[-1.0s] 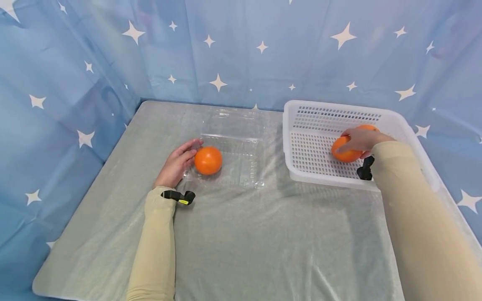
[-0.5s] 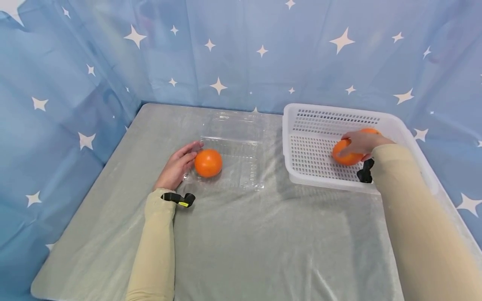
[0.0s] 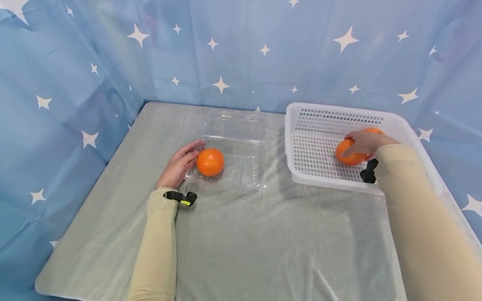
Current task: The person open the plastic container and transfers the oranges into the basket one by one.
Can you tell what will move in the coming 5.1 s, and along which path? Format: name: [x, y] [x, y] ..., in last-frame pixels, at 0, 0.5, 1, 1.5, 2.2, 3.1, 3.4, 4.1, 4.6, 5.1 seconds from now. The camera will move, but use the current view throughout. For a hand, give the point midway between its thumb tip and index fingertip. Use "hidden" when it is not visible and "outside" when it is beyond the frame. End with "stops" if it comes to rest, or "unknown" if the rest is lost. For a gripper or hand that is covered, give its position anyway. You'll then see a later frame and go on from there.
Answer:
orange: [350, 152] [351, 150] [352, 150] [356, 151] stops
right hand: [348, 148] [349, 146] [350, 147] [354, 148] [360, 147] [362, 145] [363, 143] [355, 126] [350, 114] [338, 111]

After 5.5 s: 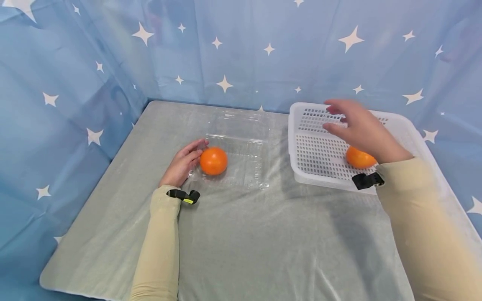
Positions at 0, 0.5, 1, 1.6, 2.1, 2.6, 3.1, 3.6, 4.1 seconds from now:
right hand: [329, 113] [313, 128] [296, 133] [275, 139] [261, 138] [251, 140] [242, 145] [235, 151] [227, 156]

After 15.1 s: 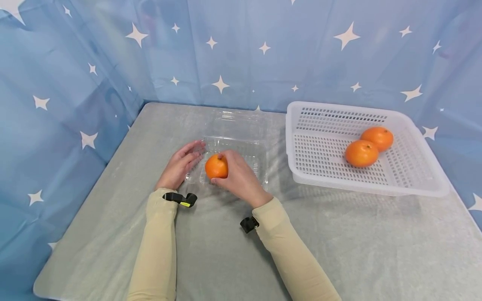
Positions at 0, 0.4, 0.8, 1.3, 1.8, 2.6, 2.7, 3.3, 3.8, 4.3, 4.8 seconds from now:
orange: [218, 167] [218, 164] [218, 164] [219, 162] [220, 161] [222, 158] [223, 158] [226, 156] [229, 154] stops
right hand: [221, 170] [221, 167] [221, 166] [221, 164] [223, 166] [225, 163] [226, 162] [229, 160] [232, 158] stops

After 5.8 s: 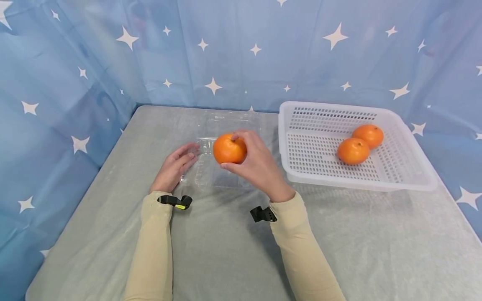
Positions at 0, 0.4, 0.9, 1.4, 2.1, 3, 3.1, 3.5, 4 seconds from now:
orange: [230, 150] [237, 145] [239, 145] [249, 140] [260, 137] [275, 129] [276, 128] [281, 124] [288, 120]
right hand: [233, 153] [240, 148] [242, 148] [253, 144] [264, 140] [280, 130] [281, 129] [286, 126] [294, 122]

